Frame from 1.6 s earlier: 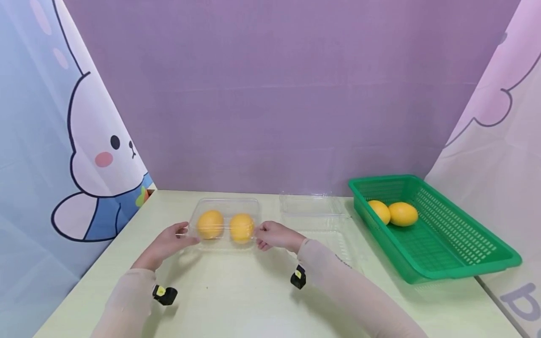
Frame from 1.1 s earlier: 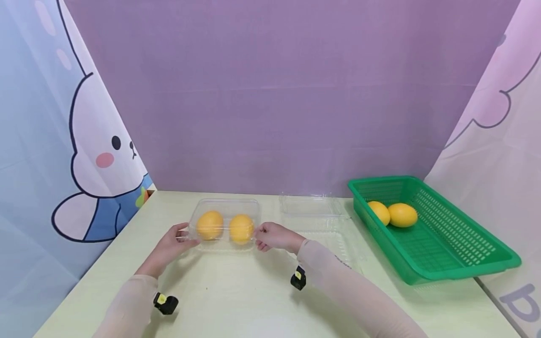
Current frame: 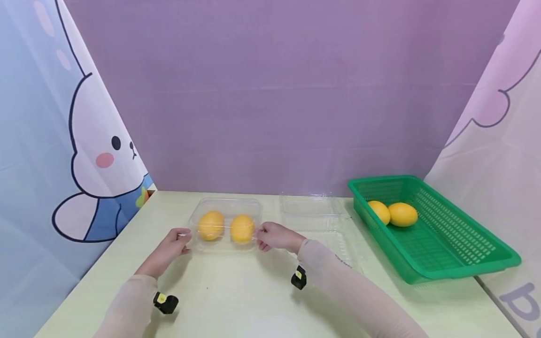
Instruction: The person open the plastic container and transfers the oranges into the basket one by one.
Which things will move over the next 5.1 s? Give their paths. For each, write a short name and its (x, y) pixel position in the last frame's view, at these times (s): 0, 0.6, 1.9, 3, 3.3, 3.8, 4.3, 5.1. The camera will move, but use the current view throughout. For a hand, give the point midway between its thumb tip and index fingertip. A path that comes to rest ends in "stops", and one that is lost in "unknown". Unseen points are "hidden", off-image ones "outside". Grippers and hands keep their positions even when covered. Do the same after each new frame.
right hand: (253, 237) (255, 230) (255, 205) (256, 188) (257, 186) (259, 184) (258, 190) (262, 202)

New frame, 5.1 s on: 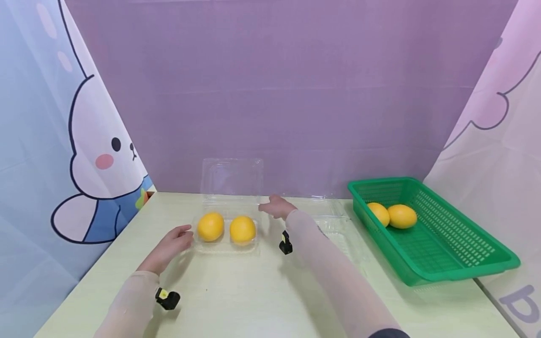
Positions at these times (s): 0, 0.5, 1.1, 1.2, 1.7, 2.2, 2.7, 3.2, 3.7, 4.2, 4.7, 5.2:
yellow orange: (243, 230) (243, 230) (243, 234) (243, 235) (244, 239) stops
yellow orange: (211, 226) (211, 226) (211, 230) (211, 231) (210, 236) stops
right hand: (262, 204) (258, 221) (259, 226) (259, 227) (261, 232) (261, 235) (261, 235) (259, 227) (249, 221) (239, 232) (236, 239) (235, 241)

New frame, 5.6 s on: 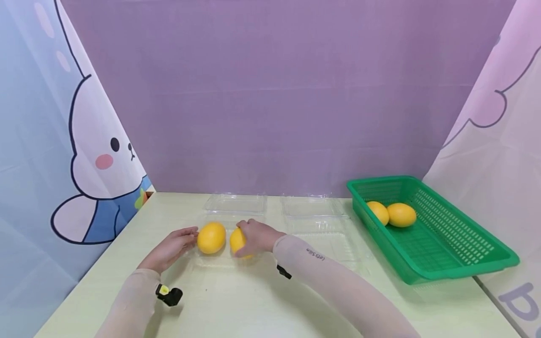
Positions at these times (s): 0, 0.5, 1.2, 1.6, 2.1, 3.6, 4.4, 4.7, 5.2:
yellow orange: (242, 243) (242, 241) (243, 229) (250, 223) (265, 217) (326, 198) (361, 197) (375, 197) (399, 203)
right hand: (234, 240) (235, 239) (237, 229) (245, 222) (259, 215) (320, 197) (357, 193) (372, 194) (396, 197)

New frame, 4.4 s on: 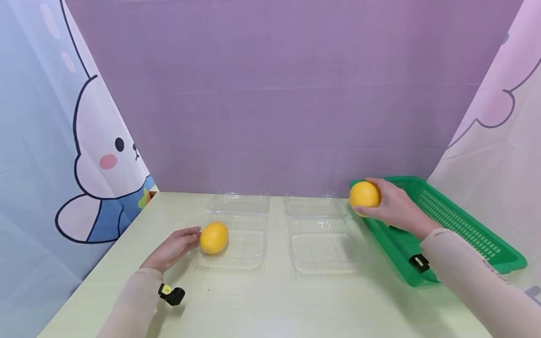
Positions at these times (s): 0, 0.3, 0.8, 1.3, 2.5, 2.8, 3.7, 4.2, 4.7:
yellow orange: (364, 198) (379, 198) (403, 204) (412, 208) (427, 223) (427, 227) stops
right hand: (361, 194) (376, 194) (400, 198) (411, 202) (426, 216) (423, 223) (422, 227) (422, 221) (417, 210)

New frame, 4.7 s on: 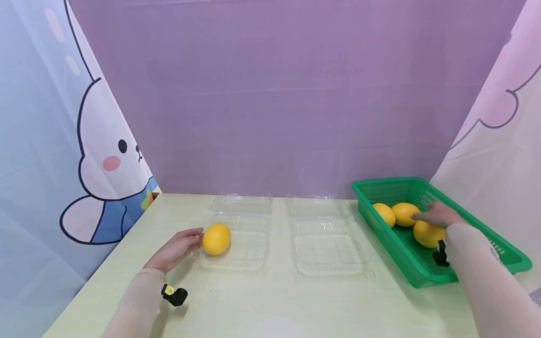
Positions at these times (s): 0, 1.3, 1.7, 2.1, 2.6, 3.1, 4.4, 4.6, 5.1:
right hand: (420, 211) (392, 190) (379, 185) (357, 185) (338, 185) (318, 191) (267, 209) (259, 214) (243, 220)

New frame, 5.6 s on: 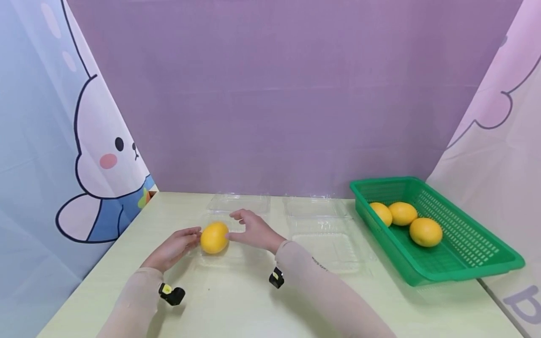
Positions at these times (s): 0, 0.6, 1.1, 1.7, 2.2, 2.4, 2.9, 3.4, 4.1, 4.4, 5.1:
yellow orange: (215, 238) (215, 238) (215, 238) (213, 237) (214, 235) (214, 235) (215, 234) (216, 231) (221, 227) (227, 224) (237, 218)
right hand: (226, 226) (217, 230) (212, 231) (210, 234) (211, 234) (211, 234) (212, 233) (212, 230) (217, 227) (223, 223) (234, 217)

